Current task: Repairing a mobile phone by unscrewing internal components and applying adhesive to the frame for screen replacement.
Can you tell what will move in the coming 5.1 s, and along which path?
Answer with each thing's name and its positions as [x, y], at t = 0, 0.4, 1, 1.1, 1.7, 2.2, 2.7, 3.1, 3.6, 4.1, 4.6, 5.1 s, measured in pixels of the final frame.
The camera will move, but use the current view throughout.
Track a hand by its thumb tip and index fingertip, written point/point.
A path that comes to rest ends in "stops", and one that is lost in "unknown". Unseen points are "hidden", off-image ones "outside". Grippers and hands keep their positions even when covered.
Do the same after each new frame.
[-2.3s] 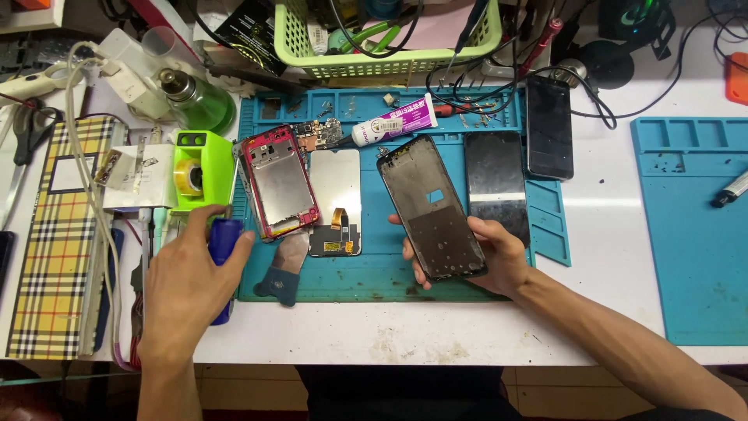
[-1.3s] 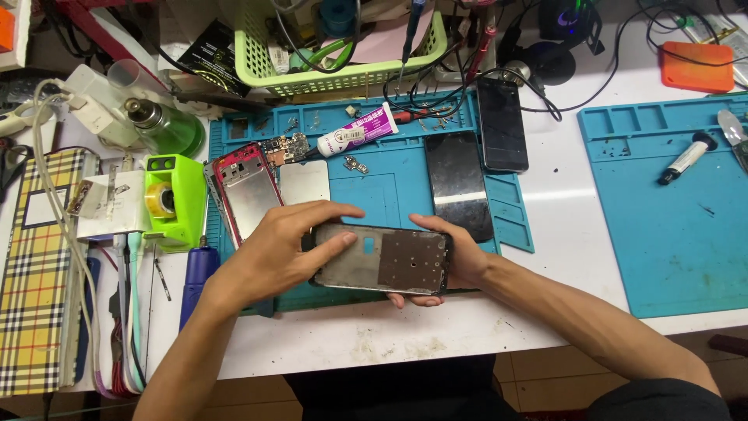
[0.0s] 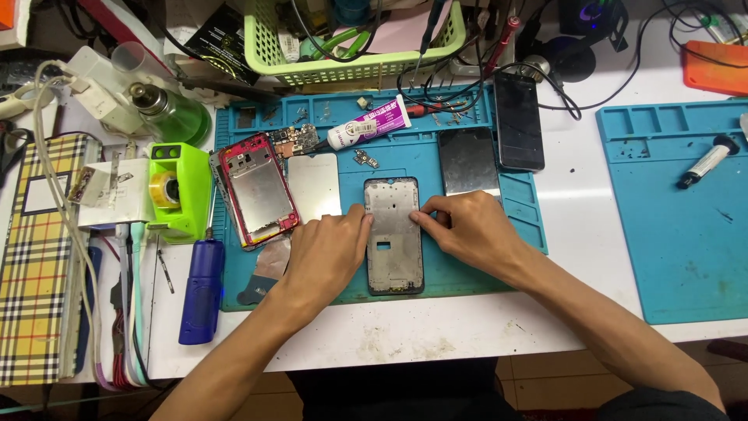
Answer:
gray metal phone midframe: [394, 236] [395, 237] [393, 231] [393, 231] [393, 231] [393, 231] [393, 231] [393, 231] [393, 231] [394, 223] [385, 221] [384, 222]
white and purple glue tube: [368, 124] [368, 124] [368, 124] [368, 124] [368, 124] [368, 124] [368, 124] [368, 125] [361, 125] [365, 133] [365, 142] [366, 144]
red phone back housing: [257, 191] [257, 191] [245, 174] [245, 171] [242, 175] [242, 183] [229, 192] stops
silver-backed display with orange flex cable: [314, 194] [314, 194] [314, 194] [314, 194] [316, 204] [318, 206] [324, 209] stops
left hand: [367, 215]/[358, 225] [371, 218]/[363, 226] [290, 173]/[304, 162] [286, 181]/[304, 171] [320, 190]/[291, 162] [332, 197]/[286, 143] [302, 174]/[302, 155] [327, 156]/[322, 146] [321, 148]/[316, 151] [326, 153]/[323, 154] [328, 153]/[324, 156] [316, 150]/[320, 155]
right hand: [422, 214]/[422, 216] [422, 215]/[426, 221] [403, 278]/[420, 256] [400, 300]/[411, 265] [397, 288]/[410, 270] [396, 287]/[406, 272] [402, 287]/[406, 271] [401, 286]/[405, 270] [398, 283]/[402, 278] [395, 282]/[390, 285] [387, 285]/[380, 287] [400, 245]/[394, 242]

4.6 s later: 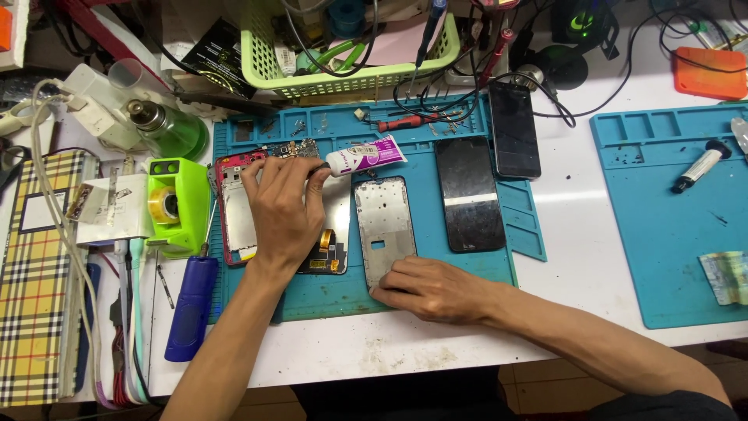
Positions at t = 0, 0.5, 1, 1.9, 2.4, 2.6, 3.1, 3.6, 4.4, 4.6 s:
gray metal phone midframe: [386, 234] [384, 235] [387, 237] [382, 237] [392, 233] [443, 218] [404, 231] [394, 228] [394, 235] [394, 235]
white and purple glue tube: [365, 156] [364, 158] [392, 202] [324, 130] [330, 137] [335, 138] [338, 142] [342, 143] [330, 152] [328, 165]
left hand: [327, 167]/[324, 170] [316, 164]/[320, 170] [341, 184]/[349, 184] [268, 146]/[283, 148] [269, 147]/[284, 146] [271, 148]/[286, 146] [274, 147]/[289, 147] [279, 148]/[293, 148] [266, 146]/[280, 151] [262, 147]/[280, 160]
right hand: [388, 297]/[381, 299] [401, 257]/[395, 254] [409, 218]/[406, 186] [400, 231]/[395, 186] [421, 216]/[402, 190] [426, 211]/[401, 200] [424, 217]/[411, 181] [421, 227]/[404, 195] [418, 242]/[398, 223] [415, 243]/[400, 224]

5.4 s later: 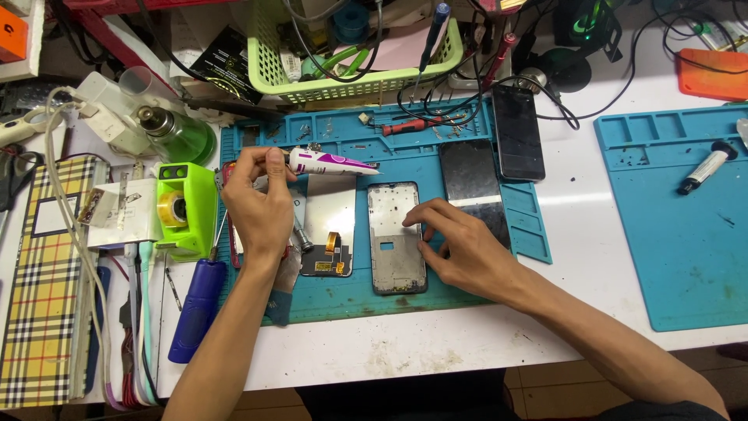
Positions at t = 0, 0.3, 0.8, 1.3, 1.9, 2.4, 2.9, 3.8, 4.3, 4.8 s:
white and purple glue tube: [333, 163] [334, 161] [337, 162] [380, 186] [403, 197] [402, 200] [405, 191] [389, 204] [395, 209] [401, 213]
left hand: [272, 150]/[288, 157] [273, 150]/[289, 157] [278, 150]/[294, 161] [328, 170]/[337, 174] [345, 187]/[343, 207] [349, 194]/[345, 203] [352, 197]/[354, 197] [362, 202]/[357, 166] [371, 215]/[365, 177] [375, 223]/[371, 183]
right hand: [423, 244]/[404, 227] [423, 243]/[404, 227] [426, 243]/[405, 227] [426, 207]/[423, 180] [427, 213]/[424, 179] [435, 195]/[429, 177] [442, 188]/[435, 171] [416, 240]/[422, 213] [417, 229]/[413, 197] [415, 231]/[416, 198]

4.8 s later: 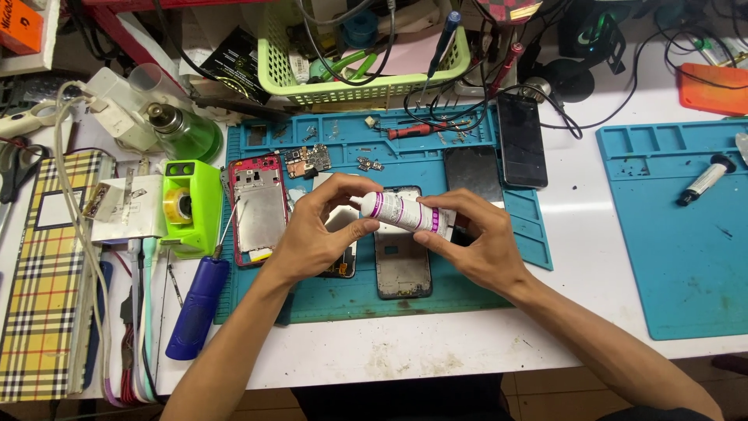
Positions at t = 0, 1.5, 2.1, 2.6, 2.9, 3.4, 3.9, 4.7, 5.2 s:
gray metal phone midframe: [402, 243] [402, 243] [402, 243] [402, 243] [402, 243] [403, 241] [408, 245] [421, 251] [429, 234]
white and purple glue tube: [407, 215] [385, 199] [375, 192] [353, 185] [340, 194] [347, 213] [323, 200] [315, 183] [320, 186]
left hand: [381, 225]/[378, 185] [354, 192]/[354, 164] [346, 186]/[347, 159] [316, 165]/[323, 147] [304, 163]/[330, 153] [327, 174]/[357, 170] [302, 160]/[338, 148] [290, 156]/[314, 141] [294, 164]/[322, 139]
right hand: [419, 234]/[422, 201] [353, 345]/[350, 345] [324, 393]/[319, 393] [413, 224]/[403, 205] [429, 220]/[430, 191] [421, 240]/[429, 190] [410, 203]/[386, 197] [418, 208]/[377, 231] [426, 196]/[386, 216]

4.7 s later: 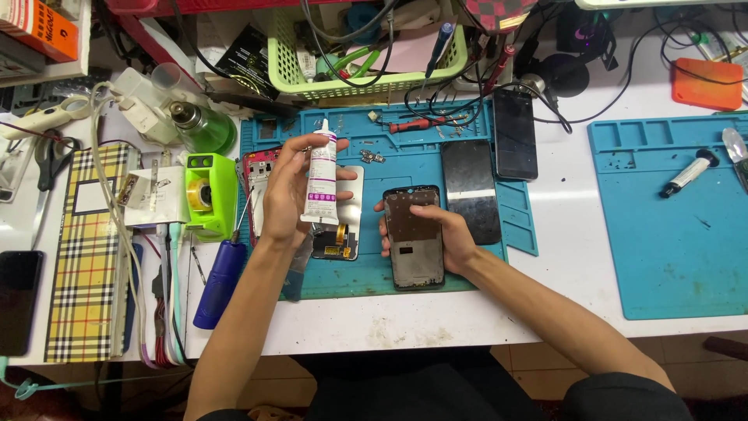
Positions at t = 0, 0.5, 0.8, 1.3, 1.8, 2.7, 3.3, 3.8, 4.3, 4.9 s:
gray metal phone midframe: [415, 237] [422, 223] [423, 227] [424, 236] [397, 227] stops
white and purple glue tube: [321, 178] [325, 180] [320, 176] [313, 172] [328, 182] [330, 180] [328, 180] [328, 180] [330, 181] [337, 197]
black phone screen panel: [471, 192] [471, 192] [471, 192] [471, 192] [471, 192] [478, 185] [495, 144] [518, 141] [525, 148] [525, 148]
left hand: [299, 154]/[321, 141] [303, 161]/[327, 139] [297, 159]/[322, 136] [293, 157]/[317, 129] [329, 168]/[336, 142] [332, 166]/[339, 144] [331, 167]/[337, 145] [329, 166]/[336, 144] [331, 166]/[338, 145] [334, 174]/[356, 158]
right hand: [412, 200]/[376, 219] [419, 189]/[384, 206] [424, 198]/[386, 203] [427, 215]/[393, 206] [392, 206]/[391, 170] [458, 207]/[488, 149] [479, 173]/[507, 134] [497, 162]/[533, 140] [422, 221]/[429, 181] [421, 233]/[425, 179]

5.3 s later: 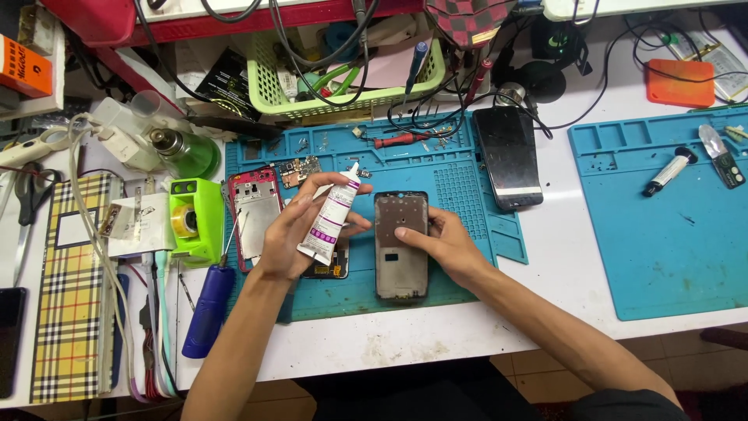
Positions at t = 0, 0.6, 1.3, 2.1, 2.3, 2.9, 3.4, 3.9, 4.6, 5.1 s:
gray metal phone midframe: [402, 246] [396, 225] [393, 232] [394, 235] [393, 236] [392, 241] stops
white and purple glue tube: [331, 219] [326, 213] [332, 218] [312, 207] [310, 194] [313, 206] stops
left hand: [308, 200]/[347, 177] [326, 203]/[349, 193] [316, 222]/[359, 188] [324, 205]/[345, 178] [333, 194]/[343, 175] [344, 206]/[339, 193] [327, 204]/[325, 193] stops
right hand: [398, 232]/[396, 210] [390, 189]/[383, 192] [394, 192]/[375, 196] [387, 196]/[371, 202] [382, 195]/[379, 201] [382, 201]/[383, 199] [379, 202]/[381, 200] [378, 206]/[373, 206] [381, 207]/[374, 209] [382, 202]/[384, 200]

